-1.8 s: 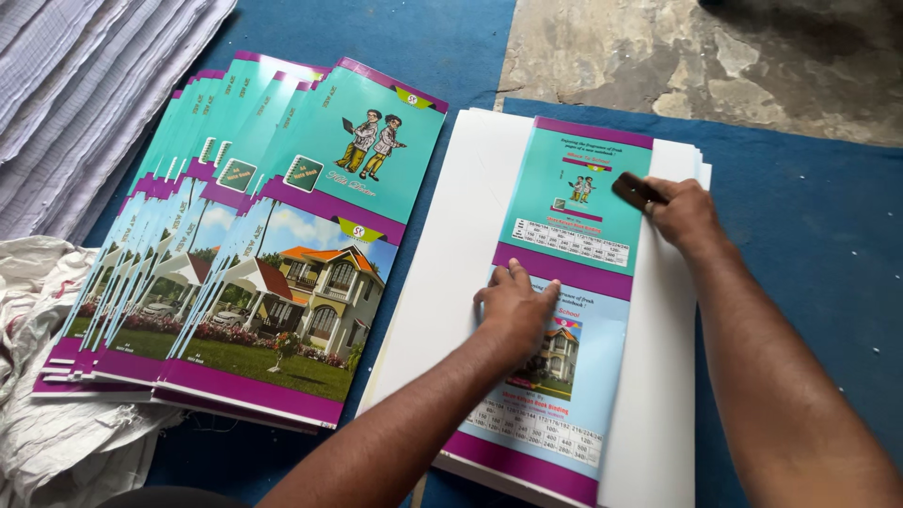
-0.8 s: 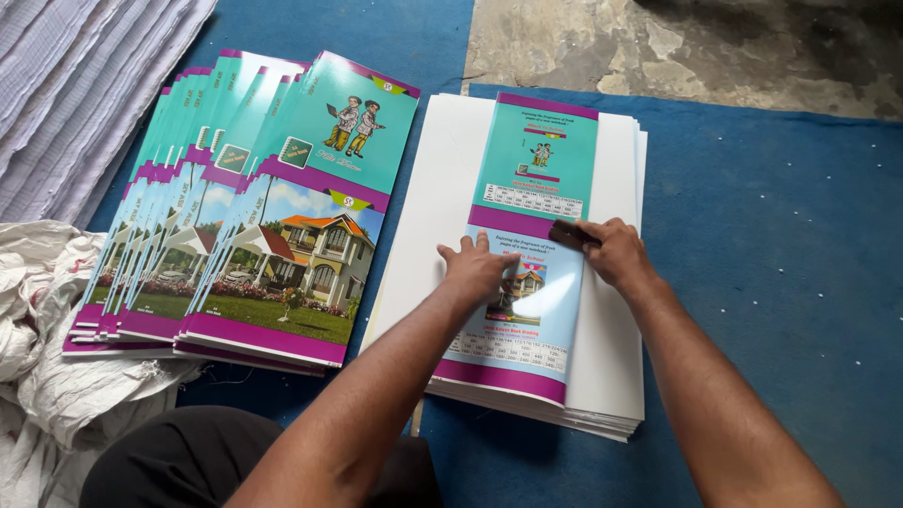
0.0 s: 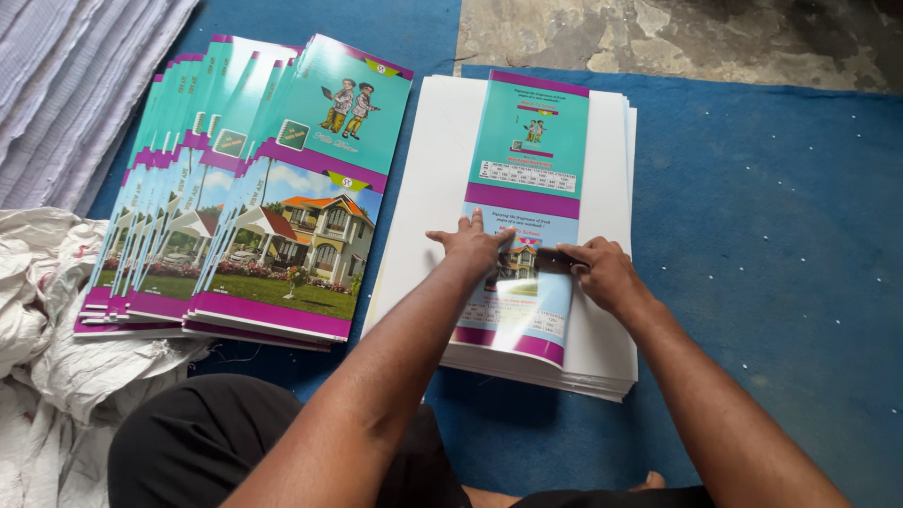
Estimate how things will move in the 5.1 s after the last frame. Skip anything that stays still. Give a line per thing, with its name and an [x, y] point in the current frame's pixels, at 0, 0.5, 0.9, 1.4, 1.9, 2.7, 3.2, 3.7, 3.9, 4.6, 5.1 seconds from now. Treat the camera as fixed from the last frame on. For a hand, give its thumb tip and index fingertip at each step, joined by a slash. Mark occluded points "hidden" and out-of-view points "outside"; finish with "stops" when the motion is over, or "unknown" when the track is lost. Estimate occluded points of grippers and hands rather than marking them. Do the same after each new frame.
dark wooden creasing stick: [567, 264] [567, 305] [564, 337] [568, 350] [657, 314] [720, 356] stops
printed notebook cover sheet: [521, 210] [521, 215] [522, 216] [519, 211] [526, 222] [521, 208] [514, 201] [463, 174] [435, 177] [358, 174] [339, 189]
left hand: [490, 277]/[513, 230] [492, 273]/[514, 230] [491, 268]/[515, 228] [496, 247]/[503, 228] [579, 306]/[547, 254] [553, 297]/[535, 257] [515, 269]/[513, 232] [429, 221]/[411, 175] [382, 210]/[365, 172] [275, 205]/[279, 194] [259, 238]/[247, 209]
right hand: [574, 269]/[560, 249] [574, 312]/[556, 293] [575, 340]/[553, 327] [582, 354]/[559, 340] [659, 325]/[658, 310] [629, 318]/[651, 295] [625, 331]/[640, 315] [624, 338]/[641, 319] [624, 337]/[643, 318] [622, 335]/[641, 316] [594, 331]/[645, 315]

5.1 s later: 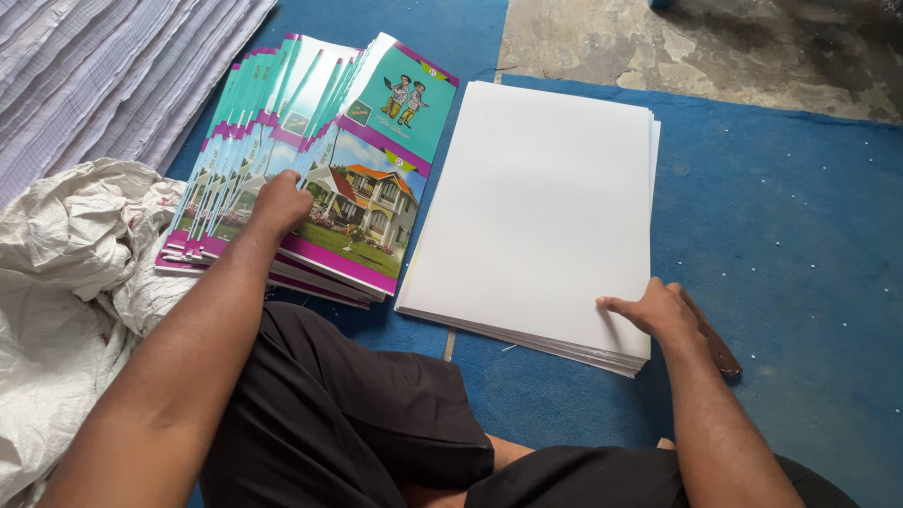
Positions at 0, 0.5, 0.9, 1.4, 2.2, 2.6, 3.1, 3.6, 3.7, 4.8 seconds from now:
printed notebook cover sheet: [540, 216] [540, 216] [540, 216] [551, 201] [565, 208] [550, 207] [570, 206] [561, 182] [556, 181] [551, 192]
left hand: [305, 200]/[295, 176] [313, 205]/[299, 173] [407, 220]/[410, 199] [436, 234]/[410, 217] [456, 253]/[449, 236] [462, 255]/[457, 237] [465, 253]/[478, 233] [493, 198]/[495, 222] [501, 210]/[497, 222] [493, 231]/[460, 209]
right hand: [595, 303]/[642, 294] [595, 305]/[639, 295] [602, 299]/[659, 280] [652, 254]/[666, 252] [685, 233]/[690, 223] [631, 208]/[657, 195] [571, 221]/[580, 184] [515, 235]/[523, 200] [510, 241]/[516, 210] [527, 211]/[555, 171]

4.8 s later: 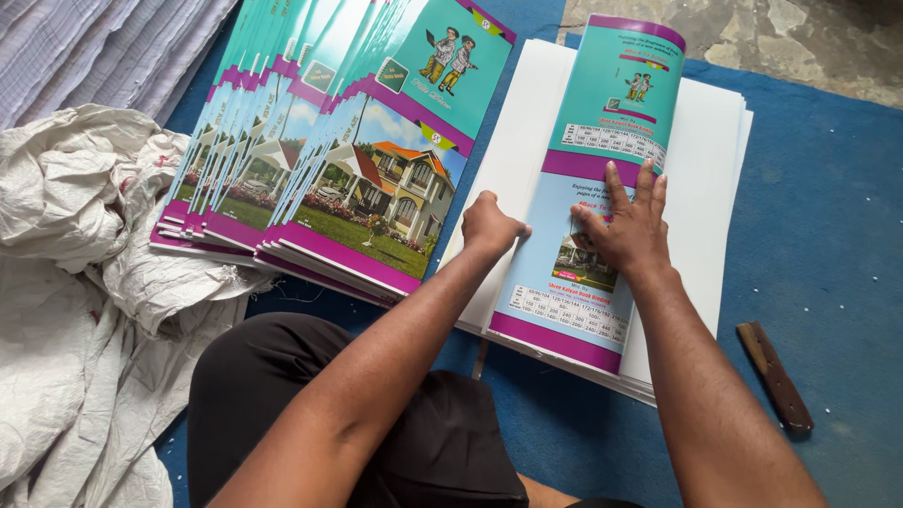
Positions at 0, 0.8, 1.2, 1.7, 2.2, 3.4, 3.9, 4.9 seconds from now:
printed notebook cover sheet: [595, 183] [593, 191] [591, 193] [593, 193] [592, 194] [594, 198] [580, 200] [583, 196]
left hand: [528, 230]/[492, 200] [508, 227]/[503, 211] [507, 227]/[504, 212] [506, 229]/[504, 214] [509, 231]/[507, 216] [561, 250]/[587, 205] [556, 249]/[578, 210] [557, 252]/[575, 205]
right hand: [571, 213]/[608, 167] [565, 220]/[600, 177] [562, 222]/[599, 179] [562, 224]/[602, 183] [561, 226]/[600, 184] [586, 216]/[613, 177] [577, 221]/[600, 188] [736, 333]/[751, 303]

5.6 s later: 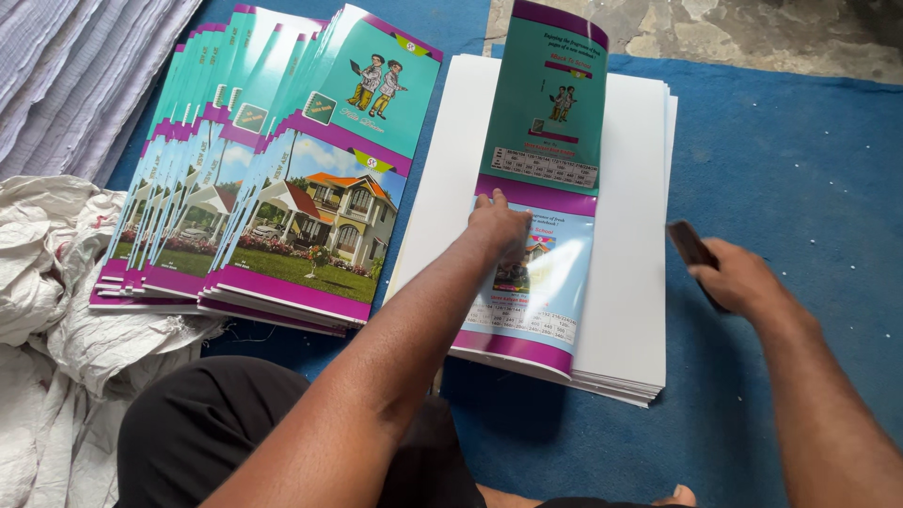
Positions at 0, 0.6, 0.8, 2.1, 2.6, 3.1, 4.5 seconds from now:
dark wooden creasing stick: [701, 264] [587, 233] [590, 207] [593, 112] [601, 85] [597, 88] [597, 162]
left hand: [510, 259]/[530, 211] [519, 254]/[530, 208] [520, 253]/[531, 210] [519, 243]/[532, 202] [515, 242]/[529, 203] [514, 240]/[529, 204] [522, 253]/[538, 192]
right hand: [692, 272]/[694, 254] [597, 249]/[580, 221] [597, 226]/[582, 198] [600, 138]/[601, 107] [608, 115]/[616, 86] [603, 118]/[608, 90] [597, 186]/[596, 157]

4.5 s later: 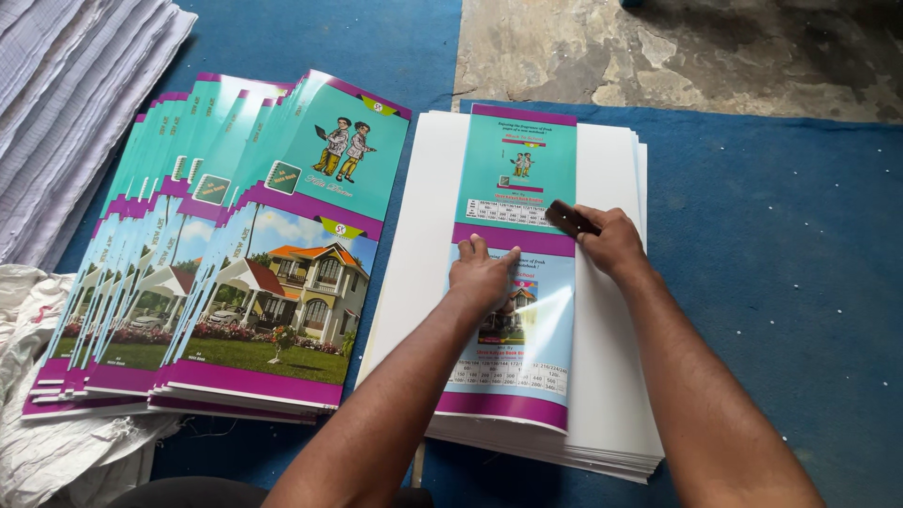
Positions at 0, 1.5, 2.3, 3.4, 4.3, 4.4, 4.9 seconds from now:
dark wooden creasing stick: [578, 224] [564, 303] [557, 393] [701, 366] [775, 420] stops
printed notebook cover sheet: [514, 254] [513, 251] [513, 253] [517, 251] [486, 255] [477, 257] [423, 246]
left hand: [507, 314]/[519, 247] [511, 305]/[513, 244] [505, 297]/[508, 241] [589, 349]/[550, 284] [488, 326]/[485, 291] [474, 327]/[473, 290] [404, 291]/[390, 268]
right hand: [580, 238]/[576, 208] [575, 312]/[558, 288] [568, 390]/[544, 382] [712, 374]/[716, 369] [654, 379]/[680, 365] stops

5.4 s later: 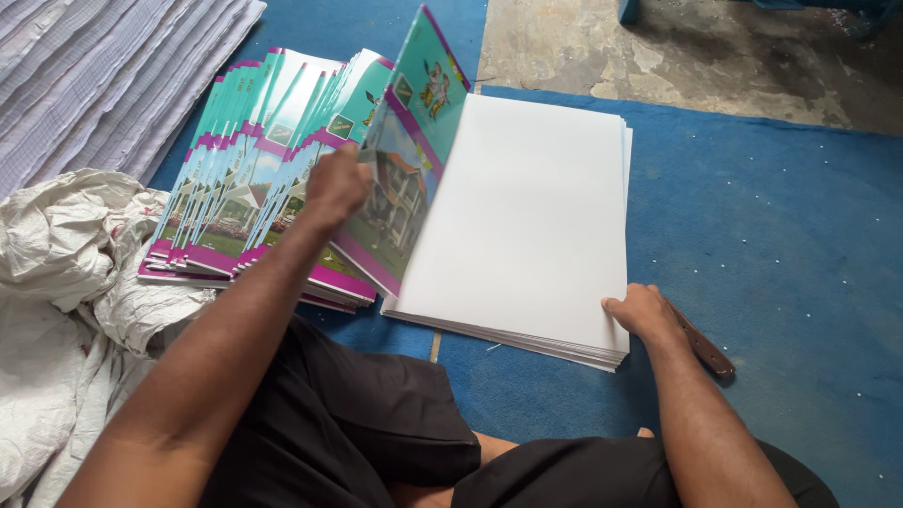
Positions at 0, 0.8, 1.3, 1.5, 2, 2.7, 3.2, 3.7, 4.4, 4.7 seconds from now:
printed notebook cover sheet: [402, 155] [353, 167] stops
printed notebook cover sheet: [522, 223] [522, 223] [522, 223] [522, 223] [519, 212] [525, 200] [537, 210] [524, 213] [549, 187] [533, 185]
left hand: [363, 166]/[356, 162] [288, 196]/[282, 183] [397, 216]/[390, 201] [433, 244]/[411, 236] [436, 250]/[407, 232] [429, 229]/[401, 226] [435, 244]/[427, 230] [452, 246]/[448, 238] [477, 216]/[475, 224] [490, 212]/[487, 225]
right hand: [605, 301]/[620, 297] [594, 296]/[619, 299] [591, 296]/[621, 294] [592, 295]/[618, 290] [592, 293]/[609, 288] [629, 251]/[636, 246] [639, 251]/[649, 235] [597, 219]/[617, 206] [515, 238]/[511, 209] [495, 239]/[493, 215]

